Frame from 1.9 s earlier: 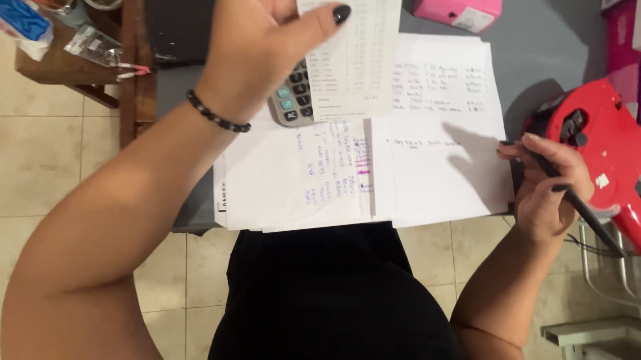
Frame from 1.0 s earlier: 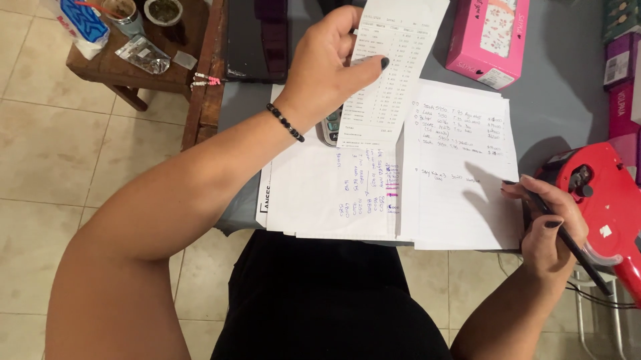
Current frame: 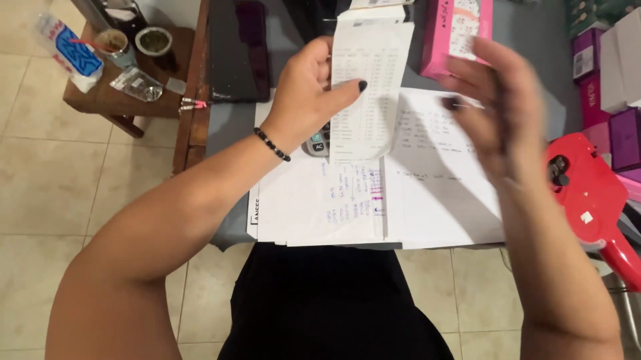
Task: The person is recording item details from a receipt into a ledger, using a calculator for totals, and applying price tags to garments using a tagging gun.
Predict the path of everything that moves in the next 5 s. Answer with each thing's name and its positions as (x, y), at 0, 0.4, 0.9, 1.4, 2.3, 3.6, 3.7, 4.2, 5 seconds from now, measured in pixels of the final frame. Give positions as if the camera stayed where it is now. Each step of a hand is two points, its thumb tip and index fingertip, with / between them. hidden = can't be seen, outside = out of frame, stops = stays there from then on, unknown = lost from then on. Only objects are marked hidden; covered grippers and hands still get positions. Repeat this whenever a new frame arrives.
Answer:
printed paper receipt: (367, 92) (375, 97) (385, 86) (385, 87) (382, 89) (381, 92) (380, 94) (277, 175) (278, 176)
black pen: (504, 125) (464, 106) (470, 106) (468, 106) (467, 107) (465, 109) (465, 111) (396, 171) (374, 129)
left hand: (360, 81)/(354, 50) (369, 85)/(362, 56) (355, 77)/(368, 44) (355, 79)/(367, 44) (353, 82)/(369, 50) (355, 82)/(364, 50) (357, 81)/(365, 49) (236, 170)/(229, 130) (287, 224)/(294, 215)
right hand: (459, 104)/(480, 52) (408, 84)/(418, 62) (423, 78)/(437, 57) (422, 82)/(436, 58) (420, 83)/(432, 61) (417, 85)/(428, 64) (418, 85)/(428, 63) (370, 174)/(350, 147) (355, 151)/(359, 114)

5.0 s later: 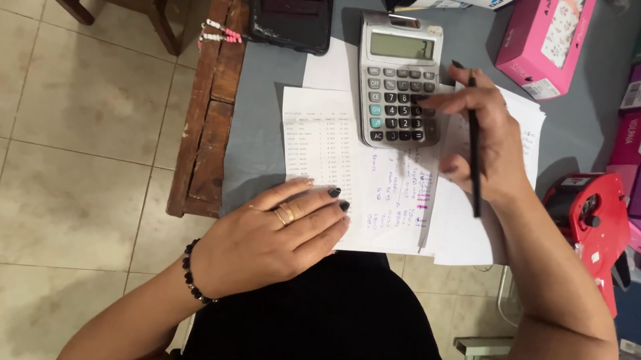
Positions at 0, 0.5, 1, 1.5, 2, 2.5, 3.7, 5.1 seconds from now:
black pen: (474, 145) (452, 175) (492, 178) (469, 146) (475, 151) (442, 145) (621, 278) (593, 273)
left hand: (333, 230)/(344, 222) (333, 233)/(343, 223) (334, 229)/(344, 222) (334, 230)/(344, 223) (332, 230)/(343, 222) (334, 229)/(344, 222) (337, 239)/(347, 227) (470, 307)/(488, 248)
right hand: (448, 170)/(448, 115) (422, 209)/(415, 152) (464, 194)/(454, 144) (431, 183)/(451, 109) (446, 175)/(452, 118) (416, 186)/(413, 113) (639, 273)/(617, 206) (585, 257)/(610, 222)

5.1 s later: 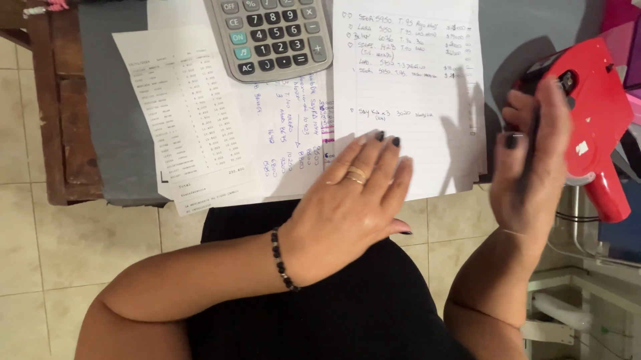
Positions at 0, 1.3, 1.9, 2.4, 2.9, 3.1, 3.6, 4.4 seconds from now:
black pen: (533, 155) (547, 112) (547, 115) (552, 112) (560, 109) (557, 110) (564, 128) (535, 124)
left hand: (411, 229)/(410, 159) (448, 171)/(462, 141) (449, 170)/(463, 138) (447, 170)/(463, 140) (448, 171)/(461, 141) (448, 172)/(462, 141) (451, 178)/(468, 140) (430, 174)/(447, 144)
right hand: (518, 138)/(545, 87) (470, 113)/(469, 109) (468, 115)/(468, 112) (470, 113)/(472, 111) (474, 111)/(476, 111) (475, 110)/(475, 109) (492, 103)/(488, 106) (464, 113)/(468, 110)

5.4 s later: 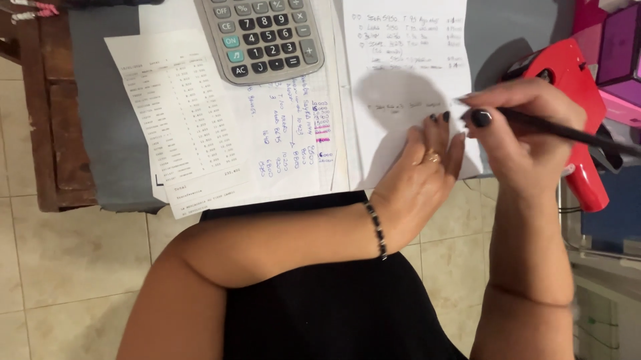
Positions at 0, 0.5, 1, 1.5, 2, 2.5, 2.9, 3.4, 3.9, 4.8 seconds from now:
black pen: (551, 127) (524, 95) (549, 87) (564, 49) (580, 5) hidden hidden hidden hidden hidden
red price tagging gun: (566, 90) (566, 90) (566, 90) (566, 90) (566, 90) (598, 238) (453, 245) (457, 247) (453, 246) (450, 244)
handwritten ledger sheets: (409, 88) (422, 92) stops
left hand: (445, 179)/(460, 133) (374, 224)/(383, 139) (205, 154)/(188, 75) outside (308, 252)/(333, 195) (460, 316)/(484, 223) (450, 268)/(461, 199) (440, 258)/(452, 194) (438, 258)/(449, 193) (432, 256)/(446, 194)
right hand: (474, 104)/(472, 100) (455, 83)/(454, 72) (504, 46)/(504, 18) outside (572, 174)/(610, 117) (500, 253)/(521, 227) (385, 265)/(388, 260) (465, 244)/(461, 231) (460, 244)/(456, 230) (456, 242)/(455, 232)

